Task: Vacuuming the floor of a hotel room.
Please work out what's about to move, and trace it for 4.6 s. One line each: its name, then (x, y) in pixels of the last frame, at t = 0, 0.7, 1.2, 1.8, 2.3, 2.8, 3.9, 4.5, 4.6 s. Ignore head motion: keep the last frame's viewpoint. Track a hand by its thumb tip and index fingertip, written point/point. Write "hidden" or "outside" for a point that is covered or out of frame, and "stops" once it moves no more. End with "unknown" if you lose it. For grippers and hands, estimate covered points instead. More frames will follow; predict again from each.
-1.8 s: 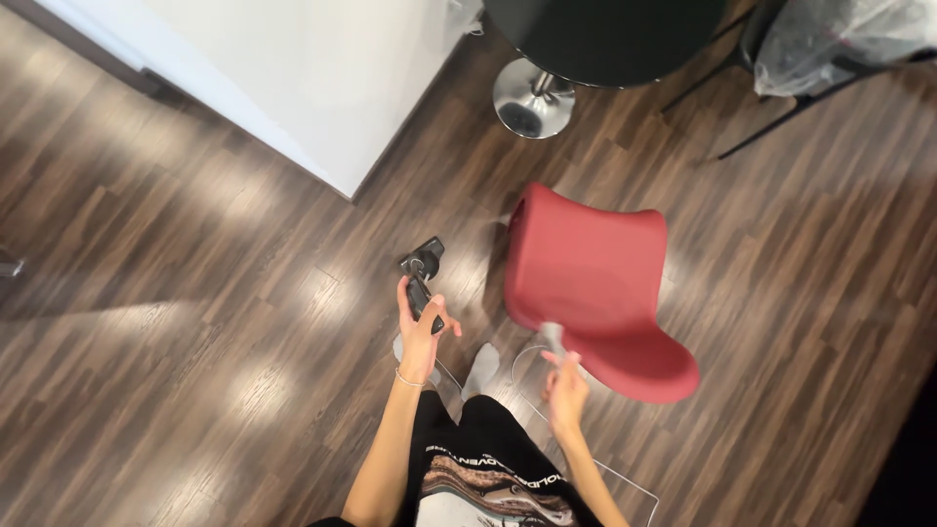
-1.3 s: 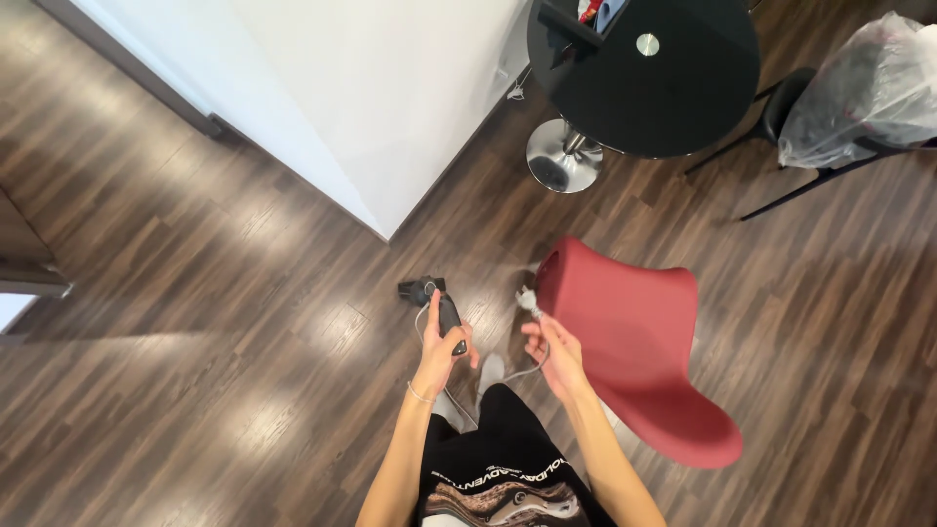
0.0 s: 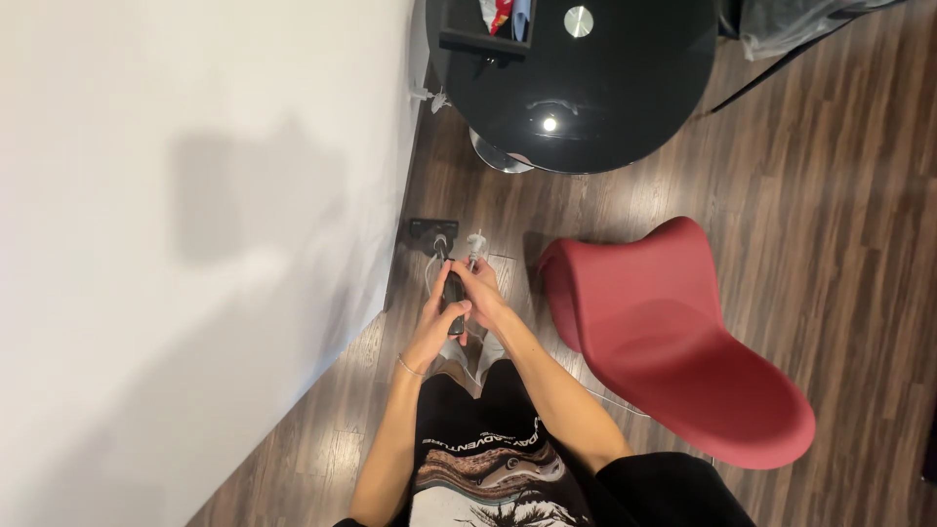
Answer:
black stick vacuum cleaner: (445, 258) (439, 230) (427, 217) (416, 215) (400, 208) (411, 213) (450, 265) (450, 300) (452, 297)
grey power cord with plug: (476, 252) (459, 224) (464, 198) (478, 189) (463, 172) (462, 175) (465, 222) stops
left hand: (463, 307)/(447, 264) (450, 260)/(435, 236) (438, 208)/(433, 204) (426, 221)/(417, 201) (428, 213)/(429, 206) (437, 211)/(436, 214) (458, 288)/(454, 273) (453, 316)/(455, 309) (452, 315)/(454, 309)
right hand: (454, 262)/(461, 263) (440, 243)/(451, 241) (473, 187)/(470, 194) (443, 126)/(446, 123) (433, 111)/(432, 111) (428, 112)/(431, 109) (468, 257)/(458, 260) (446, 272)/(452, 263) (443, 269)/(449, 258)

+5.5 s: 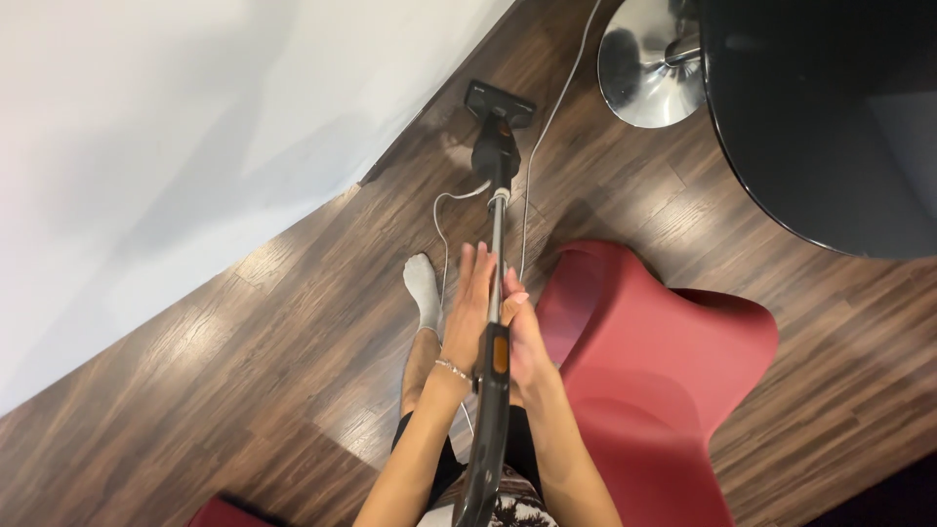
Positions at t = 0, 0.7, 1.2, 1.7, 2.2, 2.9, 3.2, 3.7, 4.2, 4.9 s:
black stick vacuum cleaner: (498, 242) (537, 227) (531, 242) (516, 350) (506, 457) outside outside outside outside (117, 526)
grey power cord with plug: (527, 183) (457, 198) (464, 261) (425, 354) (437, 481) outside outside outside outside outside
left hand: (522, 298)/(489, 250) (490, 219)/(474, 189) (464, 288)/(455, 303) (405, 387)/(398, 390) (429, 509)/(424, 500) outside outside outside outside outside
right hand: (514, 275)/(489, 275) (553, 255)/(540, 278) (541, 288)/(519, 276) (521, 469)/(523, 433) outside/(549, 521) outside outside outside outside outside

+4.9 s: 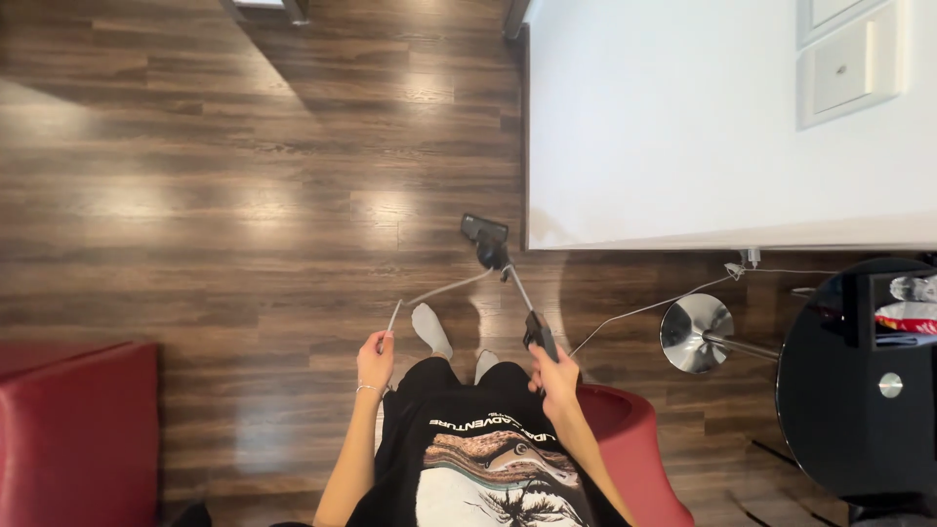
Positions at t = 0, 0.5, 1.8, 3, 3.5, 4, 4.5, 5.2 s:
black stick vacuum cleaner: (514, 280) (511, 217) outside outside outside outside outside outside
grey power cord with plug: (398, 307) (418, 284) (457, 117) (305, 64) (387, 43) (396, 51) (386, 48) (304, 15)
left hand: (390, 332)/(390, 334) (399, 302)/(399, 302) (445, 141)/(444, 155) (309, 73)/(319, 88) (394, 52)/(402, 63) (408, 56)/(415, 67) (402, 50)/(405, 60) (315, 17)/(324, 25)
right hand: (533, 347)/(535, 343) (519, 283)/(522, 283) (541, 45)/(545, 47) outside outside outside outside outside

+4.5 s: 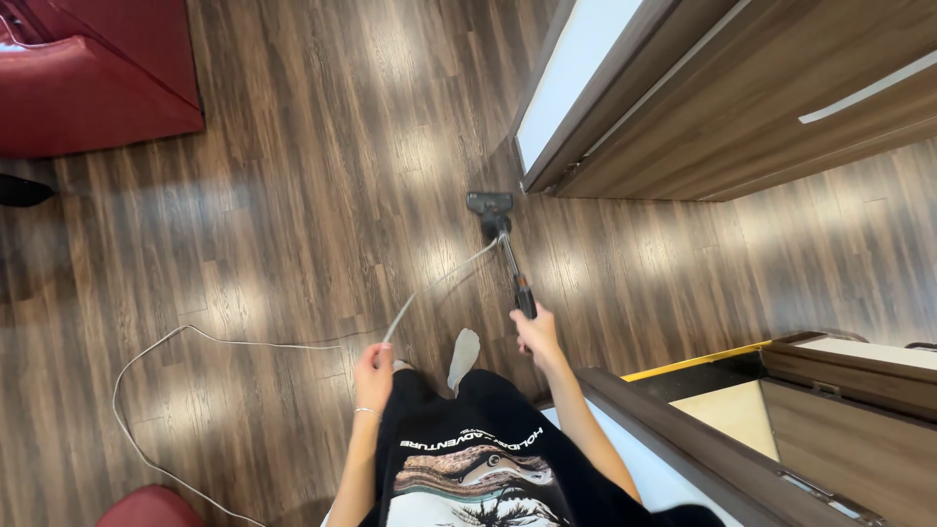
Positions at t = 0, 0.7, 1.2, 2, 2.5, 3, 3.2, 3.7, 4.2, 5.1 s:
black stick vacuum cleaner: (508, 250) (495, 163) (470, 150) (455, 187) (450, 264) (405, 315) (419, 353) (330, 387) (323, 414) (202, 315)
grey power cord with plug: (392, 328) (398, 250) (368, 211) (385, 280) (450, 411) (434, 450) (407, 465) (361, 510) (337, 517) (175, 440)
left hand: (389, 347)/(389, 346) (394, 263)/(397, 268) (367, 219)/(373, 226) (387, 285)/(390, 290) (456, 411)/(446, 409) (441, 451)/(436, 450) (413, 468)/(409, 467) (375, 517)/(371, 514) (349, 522)/(348, 518) (186, 449)/(186, 448)
right hand: (513, 313)/(518, 310) (503, 218)/(510, 221) (494, 197)/(500, 201) (511, 225)/(505, 219) (524, 249)/(509, 245) (476, 305)/(468, 302) (490, 334)/(472, 327) (403, 378)/(397, 372) (370, 423)/(390, 417) (237, 341)/(253, 340)

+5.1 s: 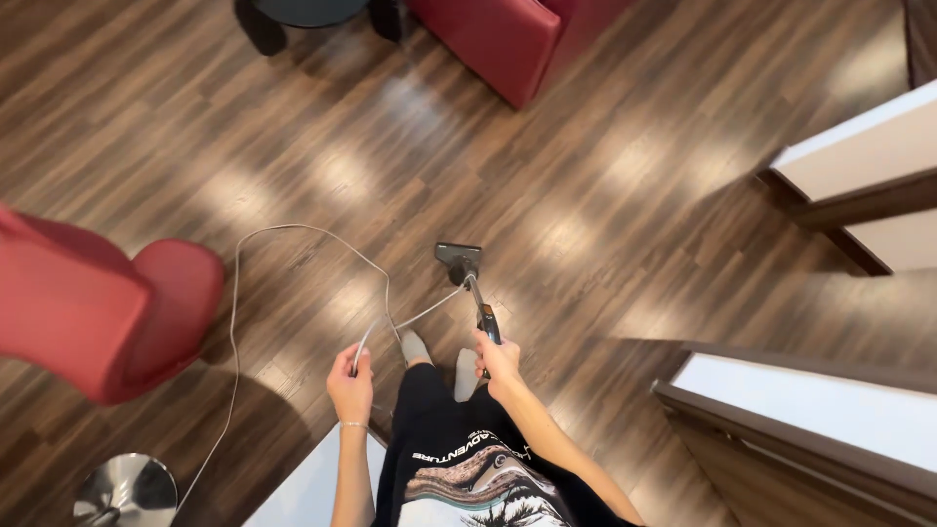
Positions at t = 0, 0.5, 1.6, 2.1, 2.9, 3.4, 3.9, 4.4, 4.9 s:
black stick vacuum cleaner: (474, 290) (469, 168) (492, 61) (458, 20) (467, 45) (499, 75) (505, 146) (591, 226) (628, 259)
grey power cord with plug: (365, 337) (353, 217) (377, 90) (375, 49) (398, 29) (422, 34) (451, 73) (522, 119) (595, 152)
left hand: (366, 353)/(363, 348) (347, 231)/(348, 228) (370, 97)/(369, 97) (370, 53)/(371, 55) (389, 32)/(392, 43) (398, 34)/(400, 46) (440, 67)/(439, 80) (506, 107)/(503, 115) (583, 143)/(579, 150)
right hand: (474, 333)/(480, 342) (463, 221)/(467, 230) (463, 108)/(468, 106) (440, 73)/(443, 78) (424, 76)/(422, 81) (452, 101)/(450, 103) (450, 152)/(446, 154) (536, 226)/(534, 229) (570, 257)/(565, 262)

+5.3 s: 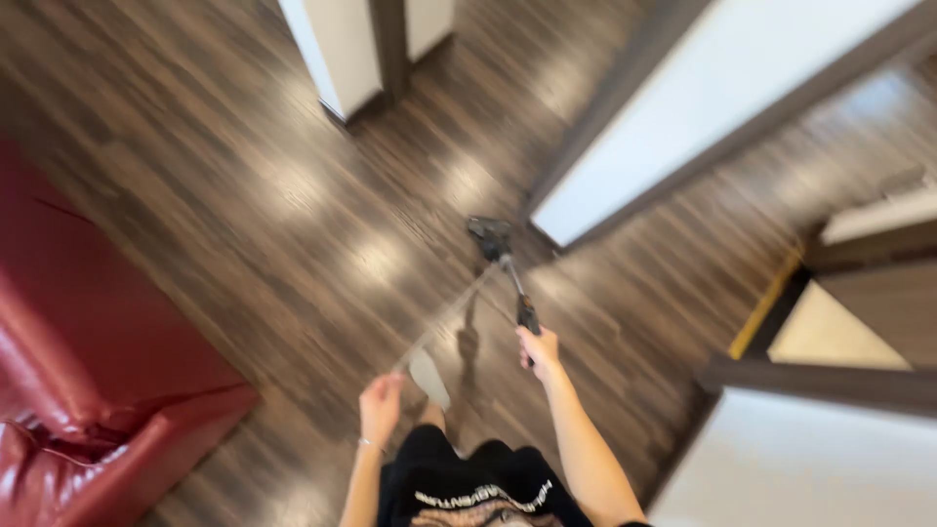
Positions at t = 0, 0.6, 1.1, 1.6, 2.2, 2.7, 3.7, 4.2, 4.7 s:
black stick vacuum cleaner: (511, 271) (520, 198) (526, 135) (460, 81) (402, 33) (389, 35) (302, 30) (281, 37) (250, 27)
grey power cord with plug: (410, 356) (412, 267) (445, 211) (416, 176) (349, 136) (358, 148) (328, 148) (281, 142) (276, 154)
left hand: (394, 374)/(399, 374) (403, 278)/(410, 283) (446, 223)/(451, 226) (418, 186)/(423, 189) (354, 149)/(362, 151) (366, 158)/(373, 160) (333, 159)/(338, 161) (288, 151)/(296, 153) (288, 162)/(297, 163)
right hand: (514, 329)/(519, 333) (529, 252)/(535, 255) (567, 181)/(567, 178) (504, 110)/(507, 111) (451, 58)/(455, 58) (442, 65)/(446, 63) (344, 58)/(352, 60) (327, 66)/(336, 67) (301, 55)/(306, 55)

